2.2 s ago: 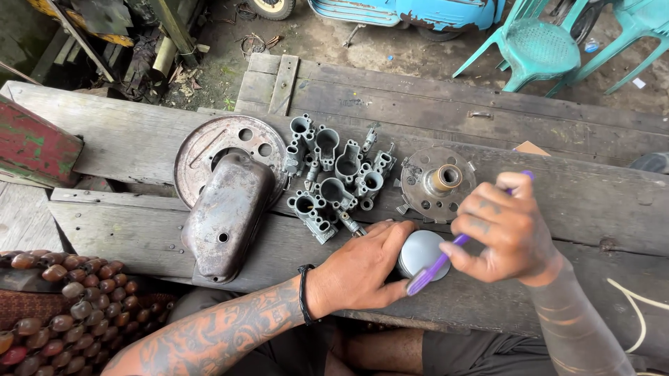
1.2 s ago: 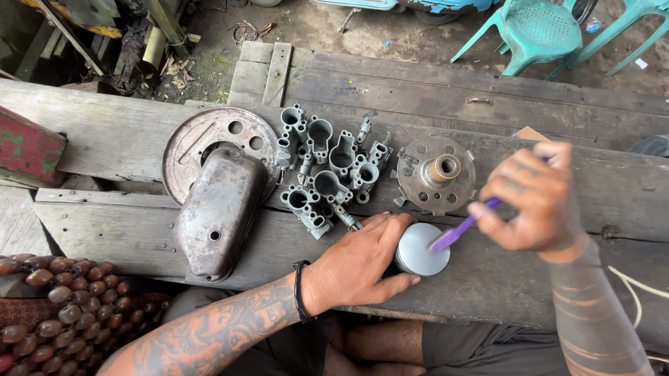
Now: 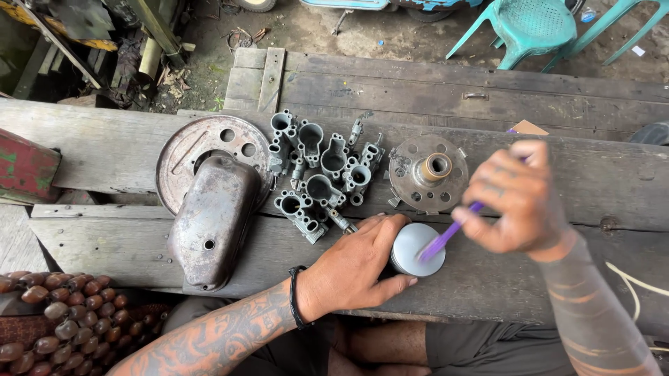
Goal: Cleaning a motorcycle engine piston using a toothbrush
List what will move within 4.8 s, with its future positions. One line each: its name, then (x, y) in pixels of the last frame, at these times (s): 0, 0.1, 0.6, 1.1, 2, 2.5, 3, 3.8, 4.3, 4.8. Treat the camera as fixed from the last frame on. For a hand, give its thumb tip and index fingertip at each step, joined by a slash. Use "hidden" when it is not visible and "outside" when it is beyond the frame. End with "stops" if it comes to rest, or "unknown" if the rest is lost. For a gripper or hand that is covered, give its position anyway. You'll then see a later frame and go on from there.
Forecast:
purple toothbrush: (470, 212) (448, 238) (461, 221) (481, 203) (450, 235) (466, 212) (477, 200) (479, 198) (461, 217) (452, 231)
right hand: (455, 209)/(470, 210) (435, 231)/(454, 229) (443, 220)/(460, 220) (462, 203)/(478, 205) (434, 230)/(451, 221) (447, 211)/(461, 206) (454, 199)/(469, 199) (458, 195)/(473, 198) (439, 216)/(462, 212) (431, 231)/(454, 223)

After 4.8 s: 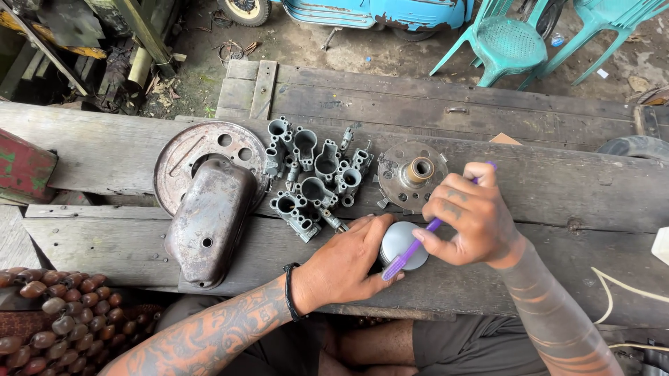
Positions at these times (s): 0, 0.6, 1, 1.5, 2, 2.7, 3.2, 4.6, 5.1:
purple toothbrush: (433, 226) (459, 200) (457, 200) (435, 220) (435, 222) (463, 196) (452, 206) (443, 228) (458, 213)
right hand: (414, 225)/(435, 218) (432, 207)/(451, 201) (430, 208)/(450, 202) (416, 222)/(434, 214) (416, 220)/(431, 212) (437, 200)/(454, 194) (432, 210)/(449, 201) (430, 228)/(445, 223) (441, 218)/(456, 214)

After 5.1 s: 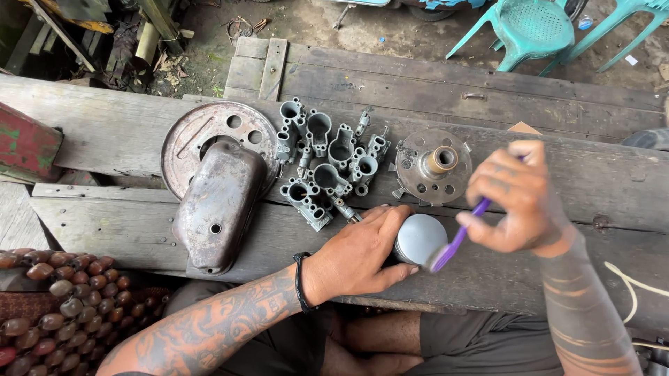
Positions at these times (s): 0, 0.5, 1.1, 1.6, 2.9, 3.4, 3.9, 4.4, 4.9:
purple toothbrush: (479, 210) (491, 196) (466, 221) (474, 213) (482, 212) (486, 202) (490, 192) (484, 193) (462, 211)
right hand: (460, 213)/(477, 210) (472, 203)/(485, 200) (452, 220)/(469, 216) (459, 213)/(474, 211) (465, 209)/(481, 210) (466, 204)/(481, 206) (469, 193)/(483, 196) (463, 192)/(477, 195) (446, 206)/(461, 207)

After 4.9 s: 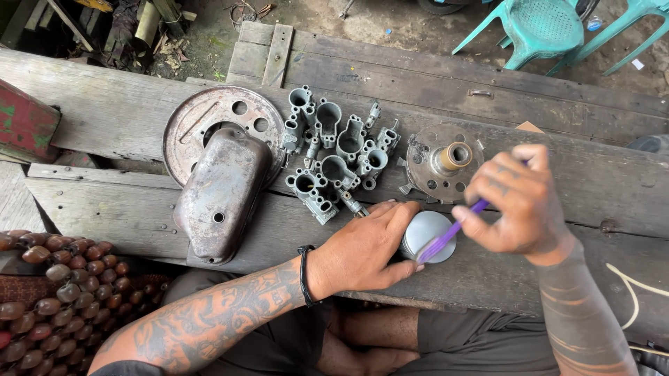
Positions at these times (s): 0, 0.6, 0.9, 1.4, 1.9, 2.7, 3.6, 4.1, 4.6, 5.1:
purple toothbrush: (477, 208) (495, 194) (472, 215) (481, 206) (489, 197) (484, 201) (500, 191) (500, 188) (477, 201) (474, 206)
right hand: (460, 202)/(476, 203) (474, 187)/(490, 195) (454, 206)/(472, 208) (461, 202)/(478, 205) (467, 193)/(484, 199) (464, 196)/(479, 197) (473, 186)/(486, 188) (476, 182)/(492, 184) (456, 190)/(477, 195) (453, 195)/(476, 200)

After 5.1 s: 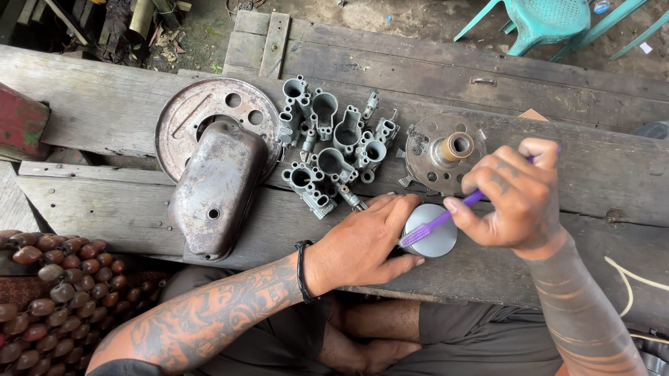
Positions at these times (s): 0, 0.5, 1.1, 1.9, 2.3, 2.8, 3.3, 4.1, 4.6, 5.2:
purple toothbrush: (471, 200) (478, 196) (508, 181) (515, 178) (511, 180) (505, 186) (485, 203) (489, 197) (483, 209) (512, 182)
right hand: (450, 188)/(473, 193) (456, 193)/(476, 192) (482, 178)/(504, 184) (490, 179)/(509, 184) (485, 182)/(502, 186) (481, 188)/(500, 188) (465, 201)/(482, 199) (471, 195)/(487, 193) (464, 205)/(484, 203) (492, 182)/(509, 182)

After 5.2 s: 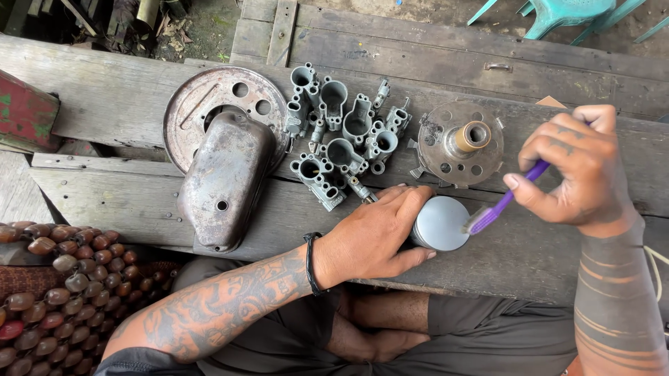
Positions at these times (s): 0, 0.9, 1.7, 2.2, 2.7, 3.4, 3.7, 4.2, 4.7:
purple toothbrush: (531, 174) (516, 191) (516, 188) (507, 198) (514, 189) (499, 199) (514, 186) (495, 202) (501, 194)
right hand: (510, 174)/(528, 174) (498, 189)/(515, 186) (497, 187)/(513, 185) (489, 196)/(507, 193) (492, 190)/(509, 188) (480, 198)/(499, 196) (492, 185)/(511, 186) (475, 197)/(496, 196) (477, 189)/(497, 193)

